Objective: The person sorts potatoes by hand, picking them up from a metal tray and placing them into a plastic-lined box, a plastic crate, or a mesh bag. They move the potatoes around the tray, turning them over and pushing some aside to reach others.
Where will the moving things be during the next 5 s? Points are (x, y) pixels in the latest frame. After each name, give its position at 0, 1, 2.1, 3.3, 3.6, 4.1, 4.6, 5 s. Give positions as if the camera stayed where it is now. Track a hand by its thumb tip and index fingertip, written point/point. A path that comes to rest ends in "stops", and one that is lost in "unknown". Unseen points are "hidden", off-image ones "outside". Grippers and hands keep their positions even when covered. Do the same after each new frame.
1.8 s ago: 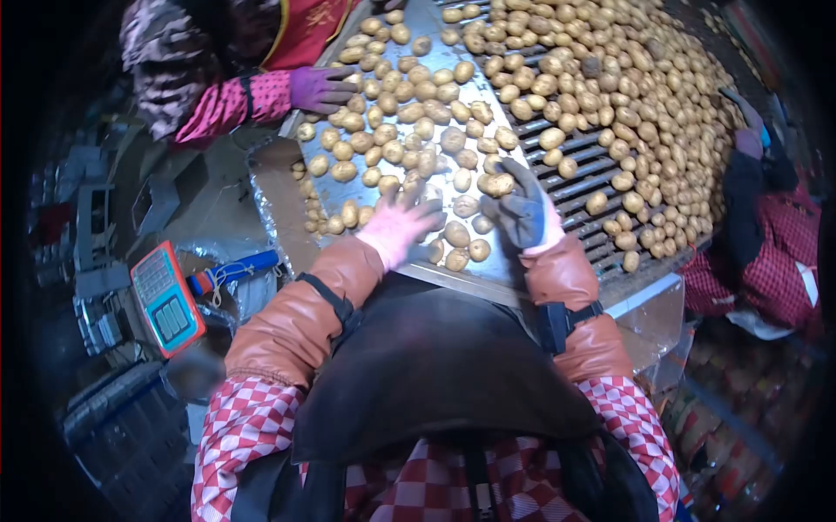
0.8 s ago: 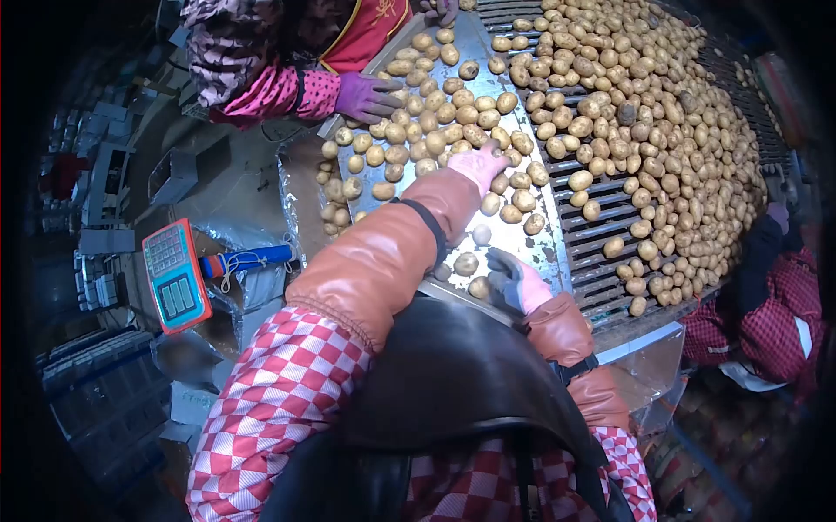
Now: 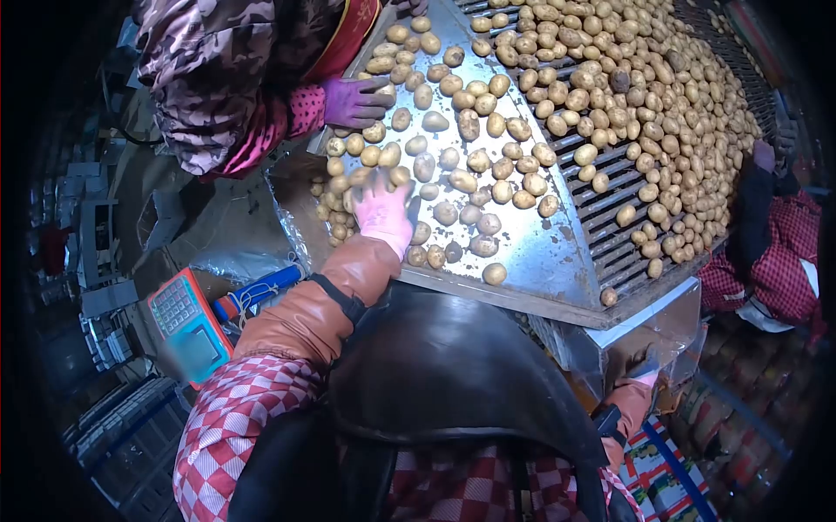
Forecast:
left hand: (425, 201)/(426, 181) (507, 182)/(506, 153) (382, 184)/(377, 173) (467, 181)/(460, 159) (400, 218)/(395, 197) (472, 276)/(490, 253) (450, 185)/(451, 164) (456, 172)/(457, 146)
right hand: (652, 342)/(652, 334) (651, 338)/(655, 334) (532, 228)/(540, 209) (497, 239)/(504, 222) (538, 261)/(544, 246) stops

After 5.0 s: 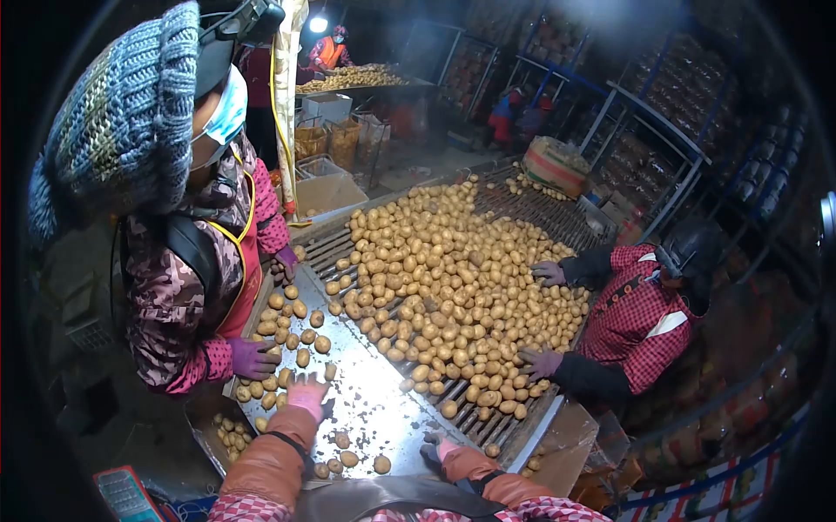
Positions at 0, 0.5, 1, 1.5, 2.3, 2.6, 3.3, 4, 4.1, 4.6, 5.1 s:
left hand: (339, 404)/(335, 386) (318, 442)/(313, 427) (325, 440)/(319, 425) (356, 448)/(346, 427) (324, 436)/(313, 419) (338, 453)/(325, 434) (382, 474)/(390, 455) (334, 438)/(324, 426) (334, 437)/(323, 425) (353, 449)/(346, 429) (364, 461)/(376, 444)

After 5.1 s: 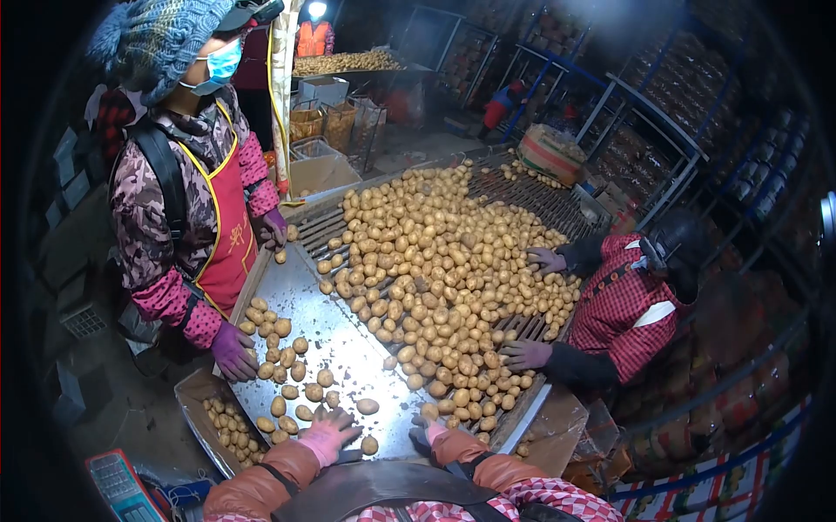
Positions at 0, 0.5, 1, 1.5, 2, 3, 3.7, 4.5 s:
left hand: (349, 443)/(361, 424) (324, 430)/(320, 415) (280, 413)/(278, 400) (288, 316)/(282, 303) (317, 373)/(315, 362) (382, 396)/(373, 377) (332, 421)/(324, 393) (333, 443)/(325, 418)
right hand: (414, 432)/(418, 421) (404, 437)/(406, 431) (411, 400)/(415, 387) (402, 407)/(405, 388) (460, 333)/(473, 319) (385, 389)/(374, 395) (447, 396)/(446, 390) (411, 398)/(409, 393)

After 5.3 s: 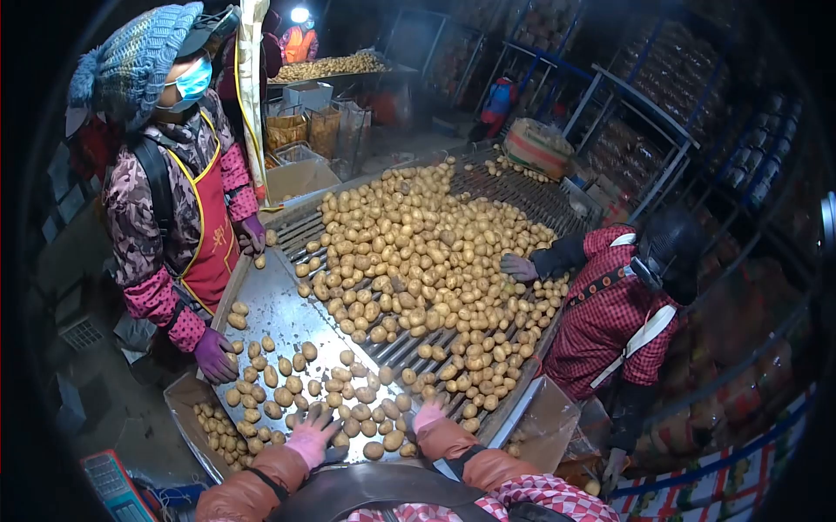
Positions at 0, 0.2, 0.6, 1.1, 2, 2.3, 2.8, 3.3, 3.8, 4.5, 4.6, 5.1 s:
left hand: (349, 450)/(343, 421) (356, 450)/(359, 425) (326, 439)/(321, 413) (301, 436)/(289, 417) (297, 428)/(295, 411) (298, 429)/(298, 413) (299, 429)/(298, 409) (302, 430)/(296, 408) (305, 436)/(297, 409) (316, 448)/(303, 421) stops
right hand: (417, 415)/(432, 395) (414, 418)/(428, 396) (427, 423)/(443, 401) (404, 408)/(413, 388) (417, 401)/(444, 372) (419, 396)/(441, 373) (427, 390)/(439, 377) (454, 395)/(457, 391) (364, 393)/(375, 367) (410, 323)/(410, 319) (497, 233)/(491, 235) (479, 282)/(476, 298)

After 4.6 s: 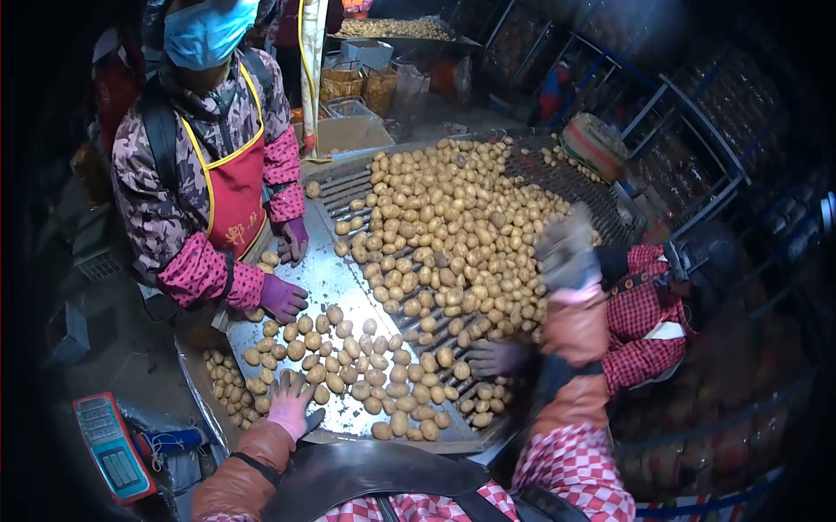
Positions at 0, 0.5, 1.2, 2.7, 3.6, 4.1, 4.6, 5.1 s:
left hand: (326, 415)/(317, 386) (325, 410)/(318, 383) (323, 407)/(318, 383) (320, 405)/(314, 385) (305, 397)/(300, 375) (297, 396)/(297, 373) (308, 403)/(304, 377) (307, 402)/(301, 378)
right hand: (566, 229)/(558, 230) (546, 280)/(535, 294) (574, 226)/(563, 195) (581, 167)/(571, 125) (543, 161)/(549, 145) (445, 142)/(449, 115) (546, 16)/(555, 19) (591, 176)/(592, 168)

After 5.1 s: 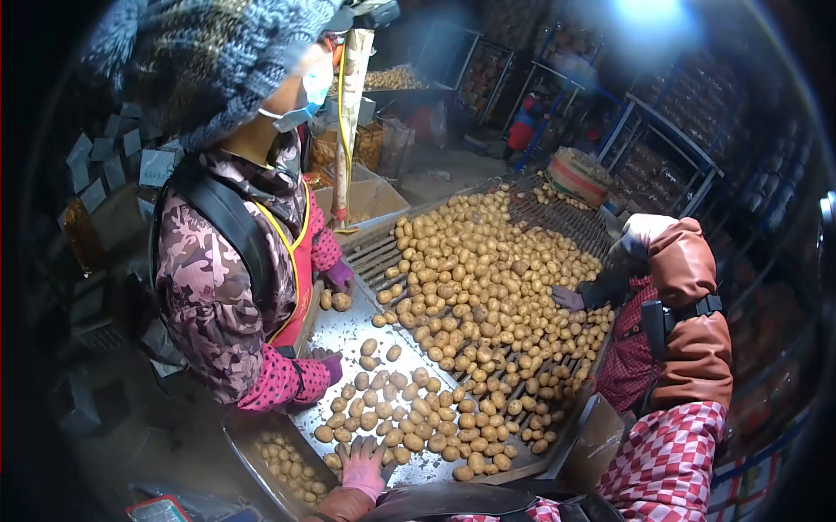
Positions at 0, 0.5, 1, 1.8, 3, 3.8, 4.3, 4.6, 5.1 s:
left hand: (398, 466)/(386, 446) (397, 463)/(386, 443) (399, 463)/(388, 443) (429, 445)/(429, 418) (419, 433)/(407, 412) (423, 457)/(407, 433) (429, 469)/(443, 450) (411, 456)/(400, 438) (415, 423)/(398, 408)
right hand: (625, 245)/(621, 235) (626, 265)/(626, 264) (497, 361)/(499, 346) (460, 450)/(447, 434) (462, 445)/(456, 427) (462, 444)/(454, 429) (463, 444)/(457, 434) (489, 441)/(498, 414) (490, 395)/(501, 377)

